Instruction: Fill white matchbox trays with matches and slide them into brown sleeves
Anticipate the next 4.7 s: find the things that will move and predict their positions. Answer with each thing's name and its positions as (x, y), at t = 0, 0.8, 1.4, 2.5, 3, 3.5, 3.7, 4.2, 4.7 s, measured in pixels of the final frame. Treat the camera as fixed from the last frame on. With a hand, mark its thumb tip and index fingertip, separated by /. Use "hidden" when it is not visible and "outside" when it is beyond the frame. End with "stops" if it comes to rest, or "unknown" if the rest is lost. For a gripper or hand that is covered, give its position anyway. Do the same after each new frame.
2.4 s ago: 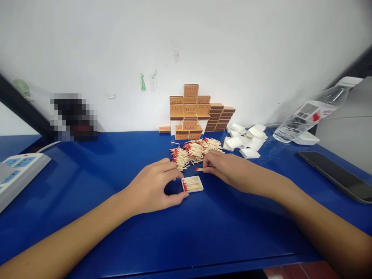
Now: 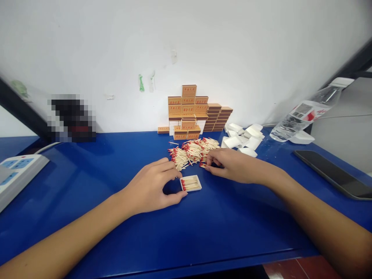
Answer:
small bunch of red-tipped matches: (205, 166) (205, 168) (193, 183) (194, 182) hidden hidden hidden hidden hidden
right hand: (206, 167)/(213, 170) (206, 168)/(215, 172) (194, 181)/(201, 183) (203, 174)/(202, 174) (204, 174)/(207, 177) (201, 176)/(202, 176) (201, 179)/(206, 180) (199, 180)/(205, 184) (196, 179)/(196, 184)

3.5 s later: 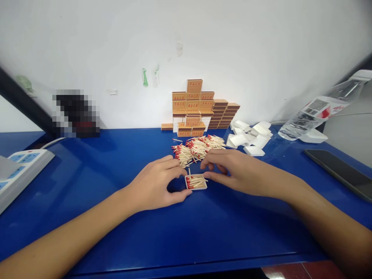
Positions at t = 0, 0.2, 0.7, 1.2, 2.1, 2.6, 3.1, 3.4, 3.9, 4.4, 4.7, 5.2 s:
right hand: (205, 174)/(206, 174) (205, 177)/(210, 178) (204, 178)/(209, 182) (200, 177)/(200, 181) (211, 174)/(219, 178) (207, 177)/(213, 181) (205, 177)/(212, 181) (201, 182)/(204, 185) (200, 176)/(201, 176) (202, 181)/(204, 184) (198, 182)/(197, 184) (200, 175)/(202, 169)

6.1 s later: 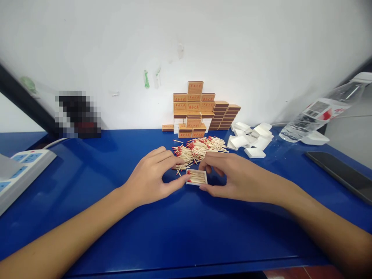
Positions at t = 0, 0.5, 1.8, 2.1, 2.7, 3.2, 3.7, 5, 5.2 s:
white matchbox tray with matches: (196, 177) (198, 177) (195, 185) (195, 186) (195, 184) (195, 185) (195, 183) (196, 185) (198, 184)
left hand: (188, 175)/(185, 165) (187, 172)/(184, 166) (190, 194)/(190, 182) (191, 193)/(190, 182) (191, 193)/(190, 181) (191, 193)/(189, 181) (190, 191)/(189, 180) (192, 193)/(191, 183) (194, 194)/(192, 182)
right hand: (203, 186)/(205, 179) (202, 186)/(206, 178) (216, 165)/(221, 164) (220, 167)/(227, 167) (216, 165)/(226, 166) (218, 165)/(226, 166) (214, 156)/(218, 159) (200, 179)/(200, 182) (213, 157)/(213, 161)

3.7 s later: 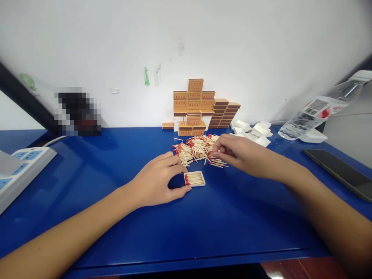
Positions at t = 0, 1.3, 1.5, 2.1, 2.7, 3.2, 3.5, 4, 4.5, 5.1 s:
small bunch of red-tipped matches: (216, 162) (216, 162) (216, 162) (215, 164) (215, 165) (205, 167) (195, 179) (195, 179) (197, 178) hidden
right hand: (214, 153)/(218, 156) (200, 176)/(200, 179) (212, 154)/(213, 157) (218, 168)/(224, 165) (216, 166)/(224, 166) (207, 167)/(215, 171) (196, 179)/(201, 181) (197, 178)/(201, 180) (206, 170)/(206, 173) (207, 172)/(210, 175)

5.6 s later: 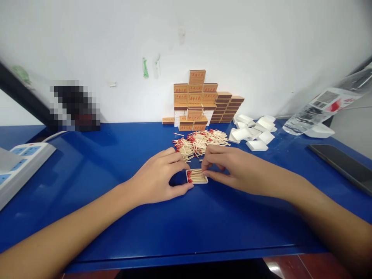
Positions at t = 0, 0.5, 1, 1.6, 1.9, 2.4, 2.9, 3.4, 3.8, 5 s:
white matchbox tray with matches: (197, 177) (197, 177) (197, 176) (197, 177) (197, 177) (197, 177) (198, 178) (197, 178) (197, 175) (194, 163)
red-tipped match: hidden hidden (215, 161) (195, 174) hidden hidden hidden hidden hidden hidden
red-tipped match: hidden hidden hidden hidden hidden hidden (202, 161) (199, 158) (200, 159) (193, 160)
left hand: (192, 186)/(191, 174) (193, 185)/(190, 173) (194, 185)/(192, 173) (193, 186)/(191, 175) (194, 185)/(191, 174) (193, 186)/(191, 174) (194, 187)/(192, 176) (194, 186)/(191, 174) (194, 184)/(190, 173) (192, 173)/(187, 162)
right hand: (205, 172)/(206, 175) (203, 172)/(205, 175) (219, 160)/(220, 160) (201, 175)/(206, 178) (203, 178)/(207, 183) (202, 175)/(210, 180) (203, 160)/(205, 163) (201, 157)/(197, 157) (200, 158)/(200, 160) (194, 164)/(198, 164)

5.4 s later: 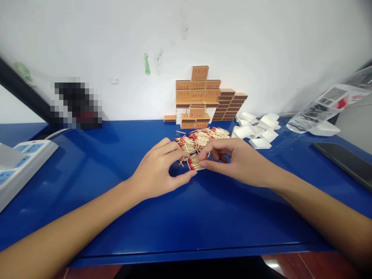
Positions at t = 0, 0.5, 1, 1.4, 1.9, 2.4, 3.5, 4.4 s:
white matchbox tray with matches: (197, 163) (200, 176) (199, 173) (199, 170) (198, 165) (199, 167) (190, 151) (189, 143)
brown matchbox sleeve: (227, 91) (227, 91) (227, 91) (227, 91) (227, 91) (227, 91) hidden (207, 137)
empty white matchbox tray: hidden hidden (248, 132) (249, 132) (249, 125) (254, 125) (254, 125) hidden
left hand: (196, 172)/(191, 161) (196, 183)/(195, 172) (196, 181)/(193, 170) (195, 178)/(193, 167) (195, 173)/(192, 161) (194, 176)/(193, 164) (186, 160)/(184, 148) (184, 153)/(183, 140)
right hand: (200, 164)/(201, 164) (215, 139)/(216, 142) (258, 133)/(258, 131) (252, 136)/(246, 129) (253, 130)/(254, 125) (239, 125)/(240, 126) unknown

